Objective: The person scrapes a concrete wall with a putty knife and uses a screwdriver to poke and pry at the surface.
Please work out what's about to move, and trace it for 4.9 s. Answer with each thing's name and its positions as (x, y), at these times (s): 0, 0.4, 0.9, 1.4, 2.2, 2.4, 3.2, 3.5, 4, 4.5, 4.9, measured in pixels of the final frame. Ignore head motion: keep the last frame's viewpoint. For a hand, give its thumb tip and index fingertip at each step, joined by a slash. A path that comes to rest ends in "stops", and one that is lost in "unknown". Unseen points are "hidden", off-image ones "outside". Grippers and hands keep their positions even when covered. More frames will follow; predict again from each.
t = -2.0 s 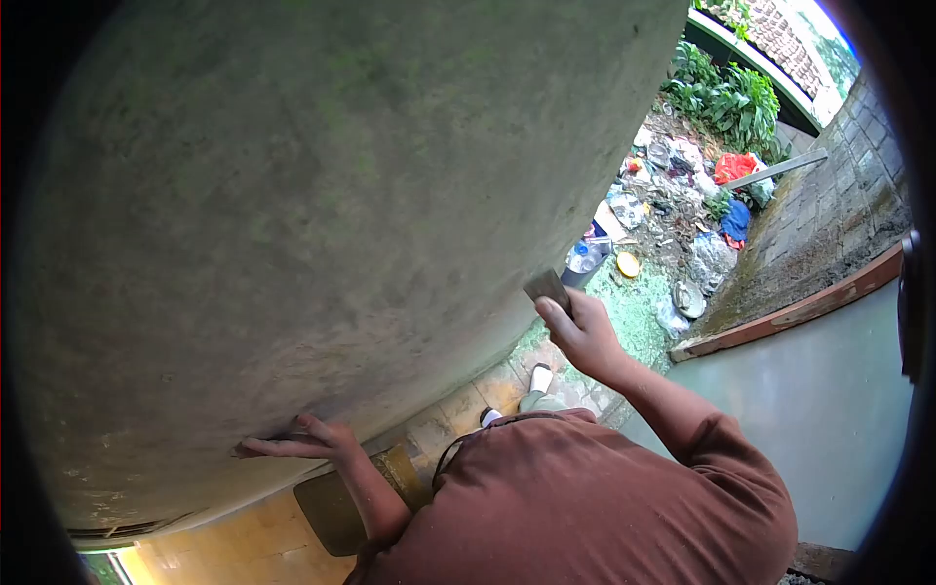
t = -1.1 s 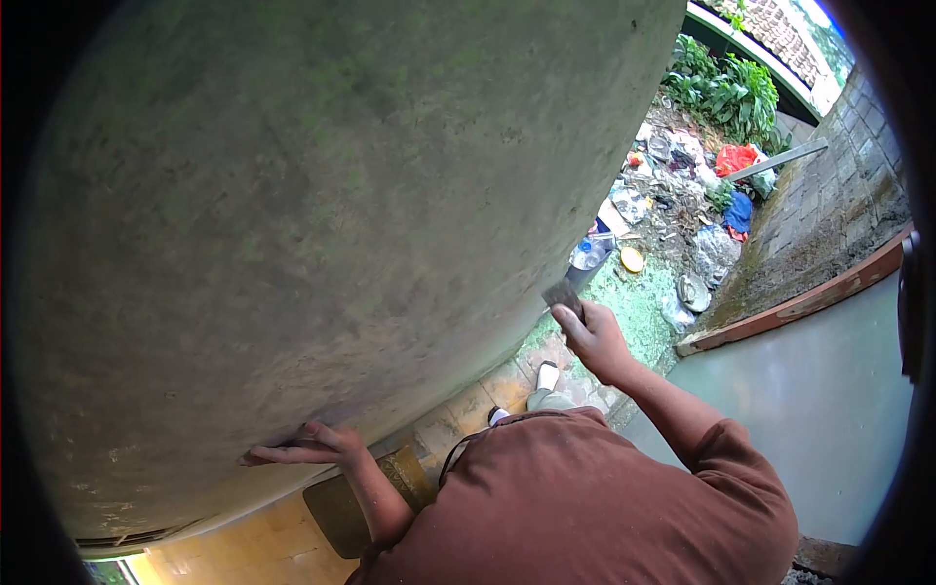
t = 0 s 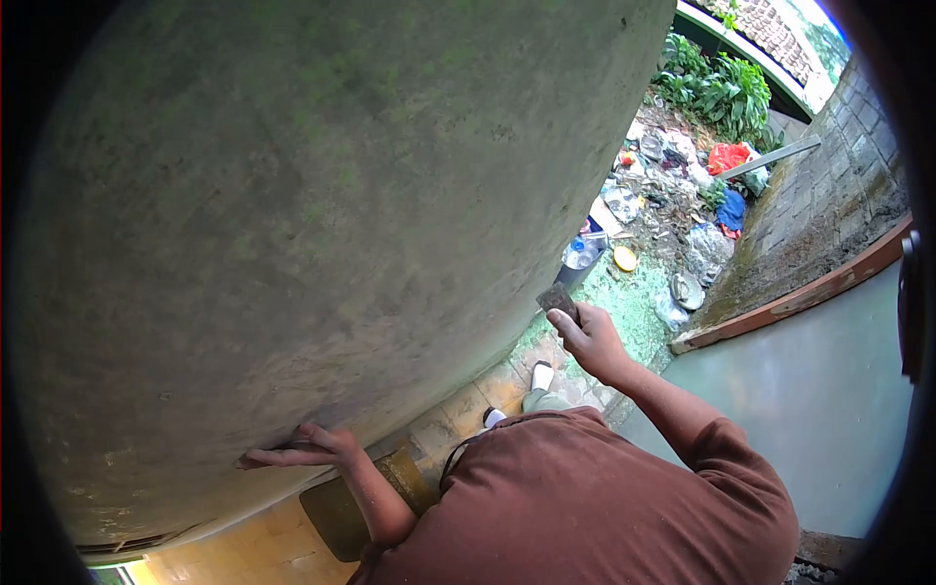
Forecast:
putty knife with gray handle: (578, 326) (575, 323) (571, 301) (578, 326) (563, 314) (569, 315) (563, 336) (561, 328) (557, 335) (551, 314) (549, 321)
right hand: (546, 305)/(560, 323) (547, 309)/(562, 328) (541, 286)/(556, 308) (548, 311)/(563, 329) (530, 296)/(547, 317) (540, 297)/(549, 321) (536, 317)/(547, 337) (533, 304)/(544, 330) (529, 312)/(543, 335) (521, 291)/(535, 320) (523, 294)/(532, 322)

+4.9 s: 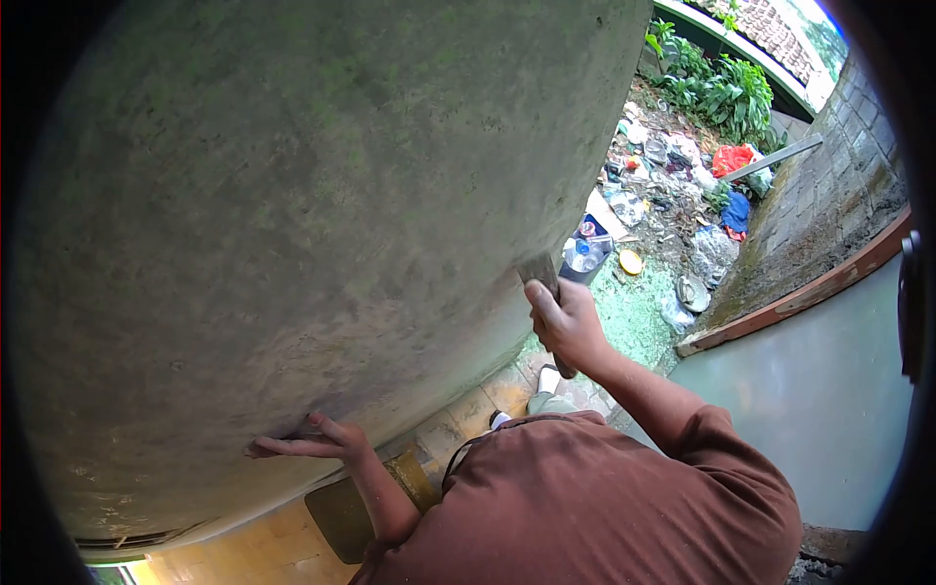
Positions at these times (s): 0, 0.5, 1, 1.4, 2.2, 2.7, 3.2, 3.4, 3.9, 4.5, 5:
putty knife with gray handle: (553, 313) (554, 351) (538, 322) (536, 317) (555, 321) (559, 348) (544, 317) (552, 354) (516, 404) (559, 393) (616, 327)
right hand: (527, 286)/(536, 315) (529, 313)/(538, 342) (520, 284)/(529, 323) (515, 286)/(523, 316) (540, 277)/(543, 311) (535, 306)/(540, 334) (520, 285)/(529, 316) (524, 317)/(534, 345) (481, 417)/(495, 411) (652, 400)/(562, 379) (629, 331)/(621, 329)

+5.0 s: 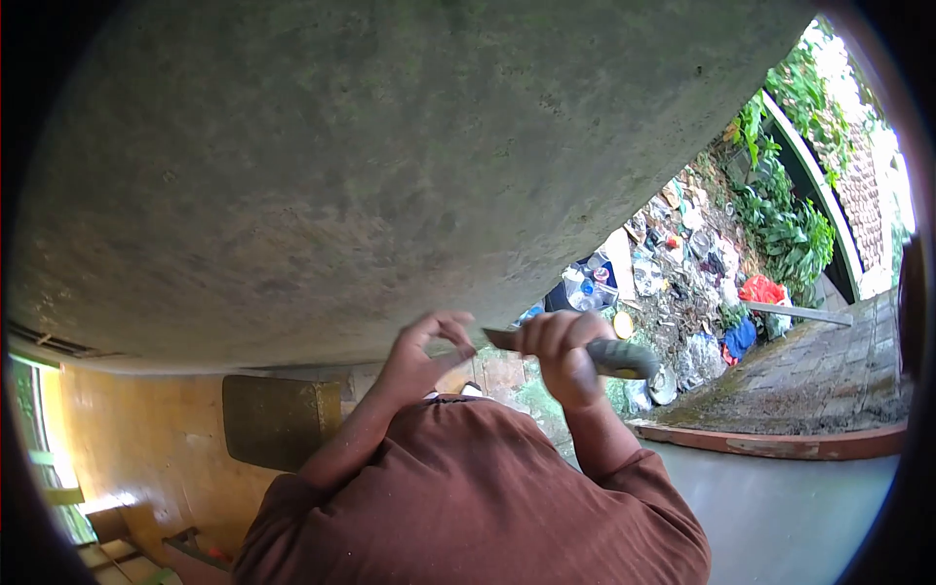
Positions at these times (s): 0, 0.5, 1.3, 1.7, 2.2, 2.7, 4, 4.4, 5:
putty knife with gray handle: (565, 350) (678, 331) (667, 313) (646, 287) (669, 312) (665, 318) (653, 287) (665, 318) (663, 313)
left hand: (477, 359)/(477, 339) (366, 281)/(298, 250) (415, 268)/(304, 240) unknown
right hand: (574, 359)/(569, 356) (673, 378)/(659, 332) (671, 385)/(680, 355) (661, 347)/(653, 313) (677, 376)/(676, 350) (684, 397)/(680, 363) (660, 311)/(660, 305) (686, 384)/(675, 353) (685, 389)/(673, 354)

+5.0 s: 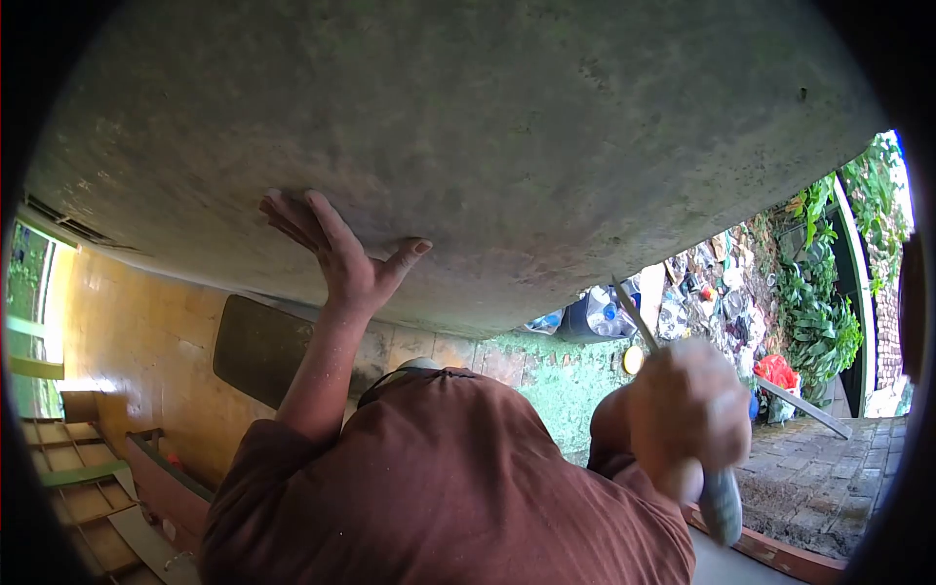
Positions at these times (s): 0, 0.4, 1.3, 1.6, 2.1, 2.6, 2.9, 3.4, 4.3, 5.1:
putty knife with gray handle: (680, 398) (674, 375) (676, 393) (670, 393) (651, 349) (651, 358) (656, 354) (649, 346) (659, 372) (650, 353)
right hand: (668, 497)/(673, 447) (663, 417)/(671, 408) (665, 450)/(670, 420) (667, 471)/(666, 439) (657, 378)/(657, 386) (637, 406)/(643, 397) (644, 395)/(653, 383) (645, 378)/(649, 370) (654, 441)/(659, 408) (641, 423)/(648, 399)

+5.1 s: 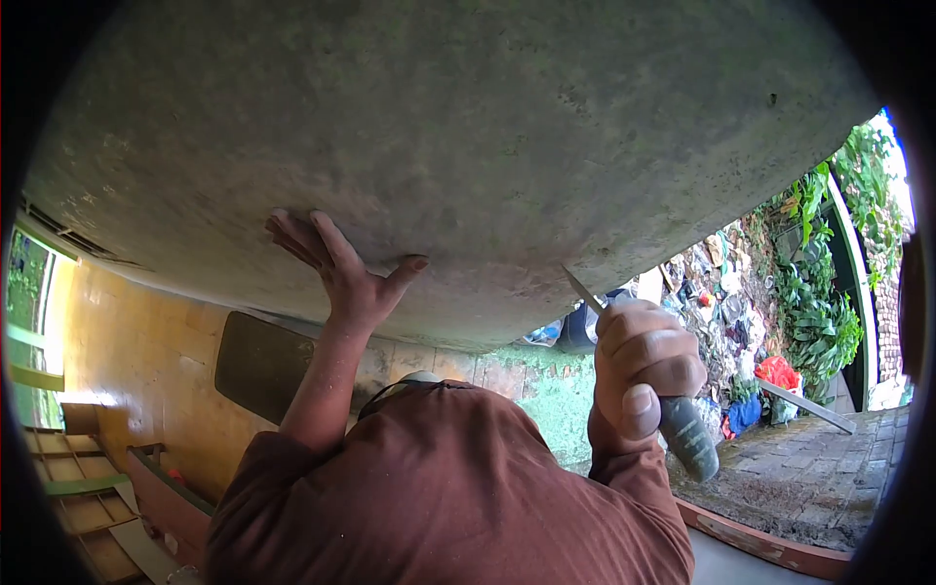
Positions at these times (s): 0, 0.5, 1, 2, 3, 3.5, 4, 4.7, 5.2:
putty knife with gray handle: (641, 360) (642, 373) (659, 395) (651, 382) (639, 368) (648, 368) (668, 397) (680, 384) (676, 369)
right hand: (634, 426)/(640, 403) (641, 420)/(644, 400) (647, 444)/(647, 410) (648, 440)/(651, 421) (635, 421)/(637, 400) (635, 416)/(641, 395) (657, 437)/(657, 418) (686, 429)/(676, 418) (700, 435)/(677, 416)

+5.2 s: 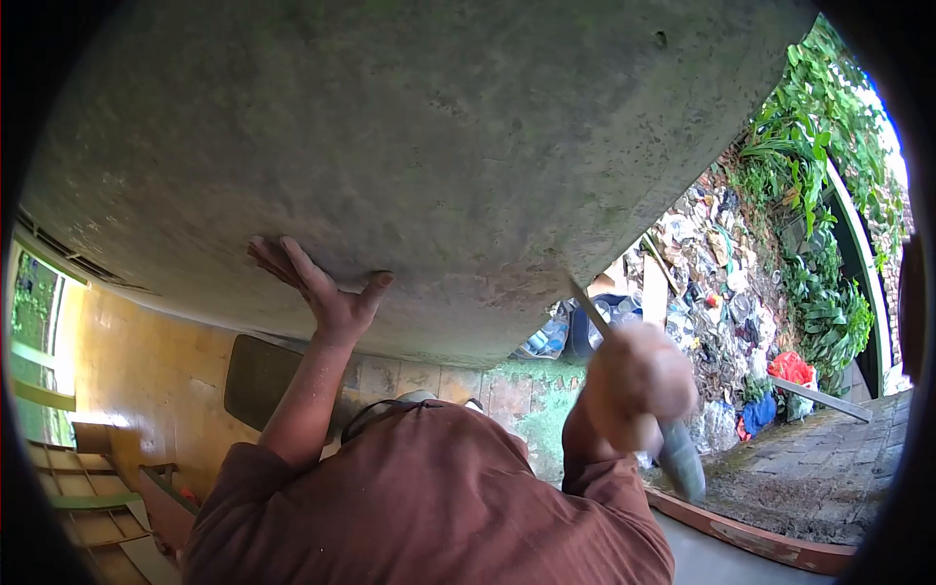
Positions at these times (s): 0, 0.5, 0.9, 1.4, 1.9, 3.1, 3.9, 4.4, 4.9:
putty knife with gray handle: (635, 374) (638, 395) (621, 362) (616, 368) (634, 388) (600, 348) (607, 362) (644, 386) (649, 396)
right hand: (661, 446)/(642, 425) (646, 468)/(635, 436) (639, 453)/(623, 413) (636, 449)/(619, 409) (640, 468)/(627, 421) (618, 392)/(604, 381) (619, 443)/(610, 409) (680, 458)/(649, 421) (679, 484)/(654, 429)

